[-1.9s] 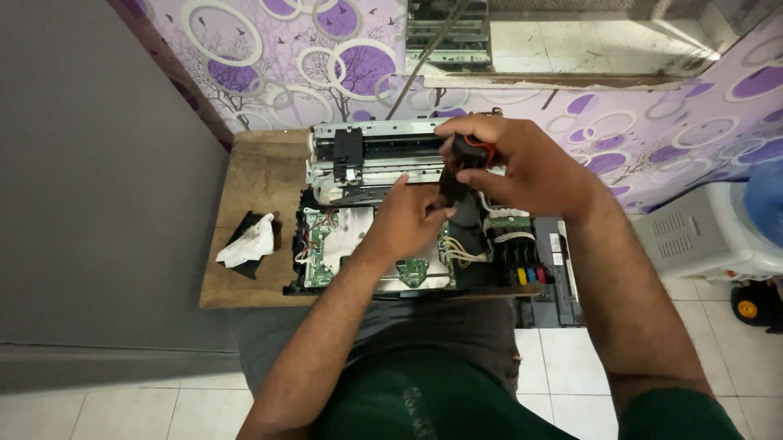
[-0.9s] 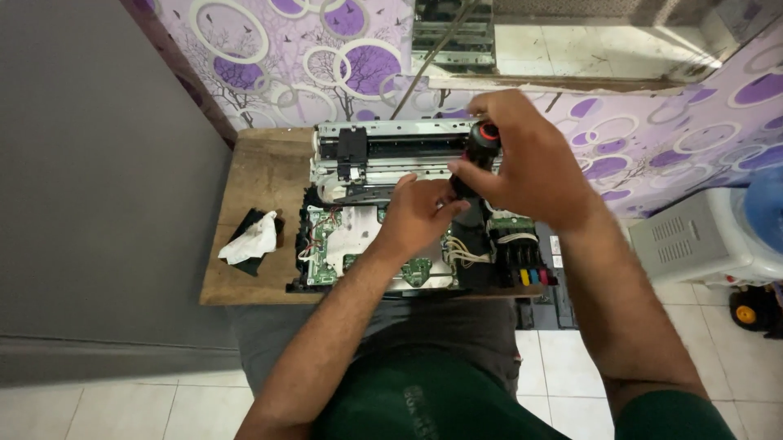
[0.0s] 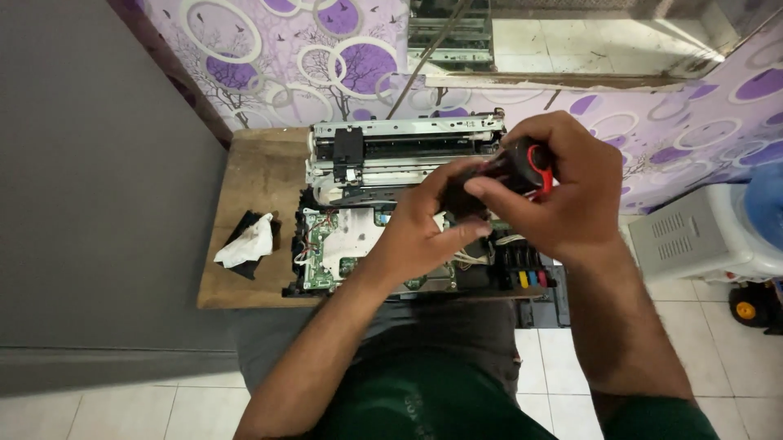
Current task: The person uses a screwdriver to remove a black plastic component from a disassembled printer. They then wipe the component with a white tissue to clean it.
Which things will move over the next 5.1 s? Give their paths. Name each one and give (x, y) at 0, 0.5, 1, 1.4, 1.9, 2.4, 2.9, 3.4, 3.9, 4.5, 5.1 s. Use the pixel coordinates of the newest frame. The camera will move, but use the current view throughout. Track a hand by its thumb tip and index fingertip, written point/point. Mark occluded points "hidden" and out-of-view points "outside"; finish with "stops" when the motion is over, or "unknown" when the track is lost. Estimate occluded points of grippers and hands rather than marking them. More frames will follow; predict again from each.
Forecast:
black and red screwdriver: (489, 183) (237, 210) (259, 193) (271, 196) (276, 205) stops
black plastic printer cover: (247, 248) (247, 248) (247, 248) (251, 239) (255, 227) (256, 225) (234, 247) (246, 253) (401, 253) (384, 268) (368, 274)
crumpled white tissue: (247, 243) (247, 243) (247, 243) (247, 243) (233, 244) (229, 240) (204, 261) (159, 275) (349, 270) (331, 327) (399, 324)
left hand: (491, 230)/(491, 163) (250, 214)/(257, 227) (271, 196)/(274, 208) (275, 199)/(278, 212) (267, 241)/(250, 212) (273, 243)/(255, 222) (242, 268)/(234, 251) (268, 274)/(241, 222) (419, 304)/(366, 217) (359, 280)/(396, 257) (315, 278)/(386, 238)
right hand: (473, 178)/(510, 145) (557, 204)/(569, 170) (543, 242)/(561, 216) (545, 240)/(551, 219) (535, 239)/(541, 220) (521, 239)/(525, 229) (516, 241)/(523, 230) (543, 257)/(552, 231) (413, 249)/(416, 213) (394, 296)/(399, 245) (458, 270)/(446, 263)

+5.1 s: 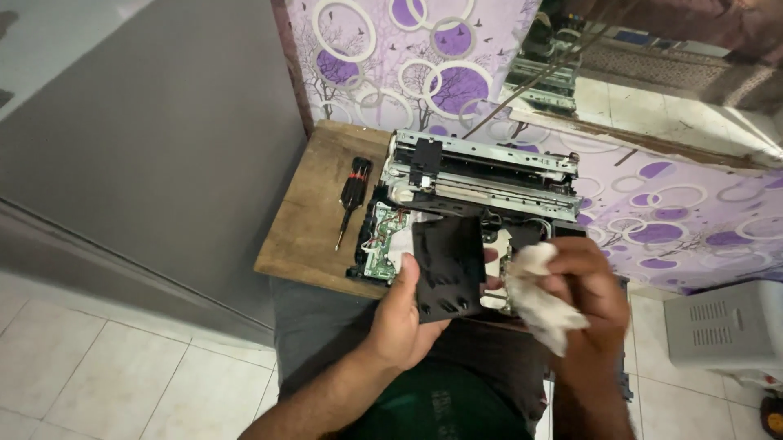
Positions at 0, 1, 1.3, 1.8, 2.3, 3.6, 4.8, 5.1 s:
black plastic printer cover: (448, 268) (403, 270) (404, 272) (407, 281) (408, 279) (399, 272) (429, 259) (416, 224)
crumpled white tissue: (541, 297) (472, 313) (457, 315) (454, 335) (452, 332) (446, 332) (495, 303) (493, 308)
left hand: (407, 256)/(474, 238) (360, 286)/(417, 234) (368, 300)/(426, 240) (382, 327)/(436, 252) (387, 326)/(432, 250) (374, 299)/(418, 242) (386, 255)/(450, 224) (376, 217)/(427, 185)
right hand: (551, 279)/(539, 270) (473, 309)/(477, 302) (453, 312)/(456, 306) (445, 322)/(444, 322) (438, 319)/(439, 321) (442, 323)/(446, 309) (514, 284)/(514, 282) (512, 291)/(513, 289)

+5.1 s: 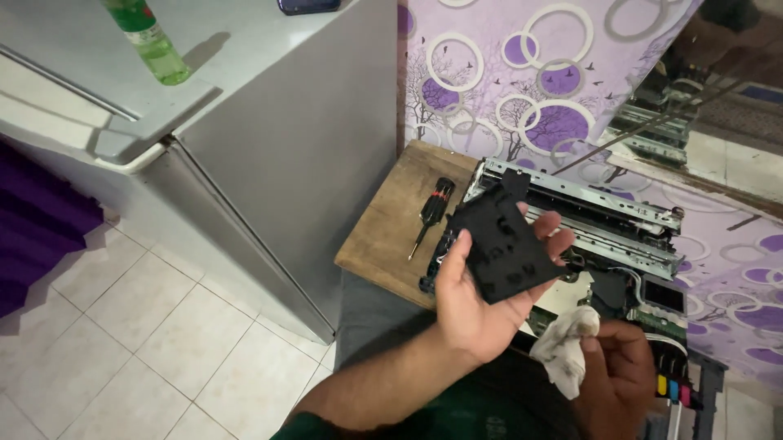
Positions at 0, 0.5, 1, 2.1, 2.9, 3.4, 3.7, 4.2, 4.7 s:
black plastic printer cover: (505, 244) (514, 261) (515, 269) (509, 267) (493, 265) (509, 278) (510, 280) (507, 279) (516, 290)
crumpled white tissue: (564, 348) (530, 348) (521, 388) (581, 364) (511, 379) (585, 358) (608, 359) (627, 363) (603, 354)
left hand: (467, 231)/(523, 211) (473, 252)/(529, 215) (473, 265)/(531, 216) (474, 261)/(527, 226) (460, 266)/(514, 224) (485, 279)/(536, 241) (453, 265)/(543, 244) (453, 259)/(542, 244) (472, 278)/(547, 257)
right hand: (589, 335)/(590, 334) (543, 341)/(546, 327) (537, 377)/(537, 360) (591, 340)/(575, 335) (516, 361)/(509, 354) (600, 352)/(596, 337) (617, 344)/(624, 340) (636, 344)/(641, 346) (624, 344)/(622, 358)

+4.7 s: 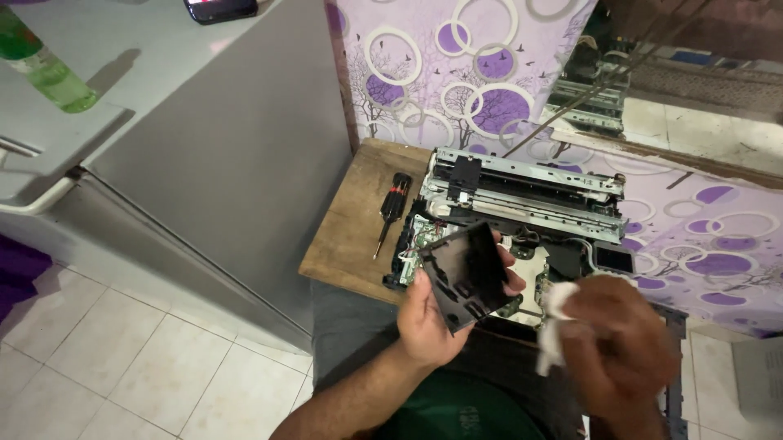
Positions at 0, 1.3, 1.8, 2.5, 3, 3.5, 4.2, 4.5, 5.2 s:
black plastic printer cover: (466, 276) (464, 298) (474, 296) (469, 296) (466, 267) (476, 266) (481, 289) (477, 290) (479, 296)
crumpled white tissue: (553, 325) (472, 254) (495, 273) (470, 270) (496, 270) (508, 270) (557, 305) (560, 305) (563, 300)
left hand: (422, 271)/(493, 240) (448, 264)/(489, 244) (446, 260)/(500, 246) (459, 267)/(485, 227) (470, 273)/(483, 217) (483, 273)/(477, 214) (436, 257)/(509, 237) (431, 263)/(506, 238) (435, 272)/(504, 245)
right hand: (570, 314)/(570, 327) (461, 240)/(472, 249) (481, 268)/(476, 235) (475, 259)/(466, 252) (482, 253)/(477, 247) (492, 261)/(488, 261) (565, 283)/(573, 279) (571, 277)/(572, 274) (565, 275)/(561, 275)

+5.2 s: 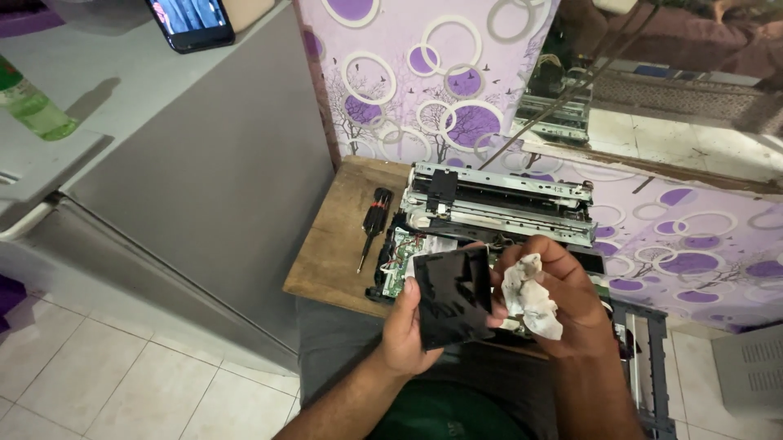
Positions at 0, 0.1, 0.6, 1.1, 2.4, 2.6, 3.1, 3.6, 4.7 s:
black plastic printer cover: (454, 298) (453, 300) (438, 297) (435, 298) (440, 304) (440, 299) (408, 267) (427, 282) (420, 279)
crumpled white tissue: (531, 297) (530, 298) (540, 285) (541, 283) (529, 291) (528, 290) (514, 282) (465, 291) (437, 289)
left hand: (411, 277)/(477, 249) (412, 278)/(475, 242) (391, 267)/(460, 235) (391, 274)/(456, 234) (402, 286)/(468, 243) (416, 316)/(465, 244) (437, 298)/(408, 219) (444, 312)/(432, 245) (432, 298)/(424, 244)
right hand: (531, 273)/(528, 273) (532, 274)/(530, 277) (545, 260)/(533, 254) (546, 261)/(533, 254) (533, 266)/(532, 265) (535, 268)/(535, 266) (521, 261)/(523, 257) (467, 282)/(456, 271) (456, 292)/(434, 282)

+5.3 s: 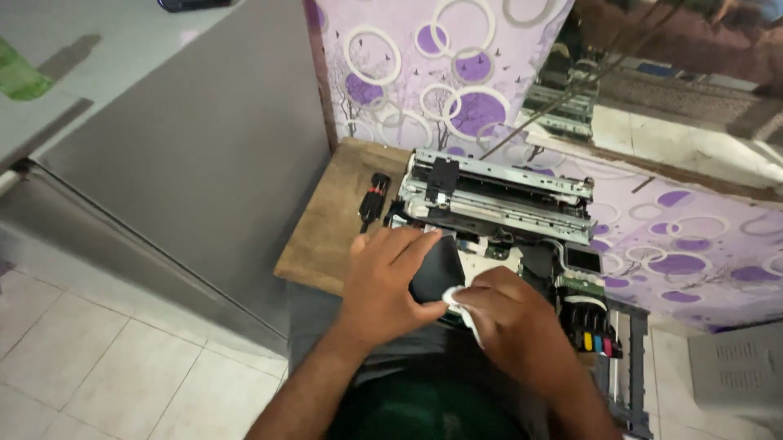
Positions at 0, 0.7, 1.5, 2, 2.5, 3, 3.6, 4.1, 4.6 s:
black plastic printer cover: (436, 270) (440, 282) (443, 304) (440, 304) (425, 305) (422, 290) (412, 285) (414, 293) (404, 296)
crumpled white tissue: (461, 307) (497, 302) (516, 304) (492, 306) (444, 285) (417, 310) (403, 327) (403, 300) (400, 272)
left hand: (441, 294)/(440, 236) (472, 296)/(447, 254) (434, 276)/(439, 265) (377, 266)/(442, 229) (383, 268)/(445, 238) (369, 254)/(440, 237) (365, 243)/(433, 233) (347, 250)/(448, 249) (355, 245)/(441, 240)
right hand: (465, 302)/(453, 299) (498, 282)/(490, 278) (511, 285)/(506, 279) (494, 285)/(488, 283) (449, 275)/(445, 269) (435, 311)/(415, 310) (407, 331)/(405, 335) (414, 304)/(399, 296) (408, 276)/(400, 271)

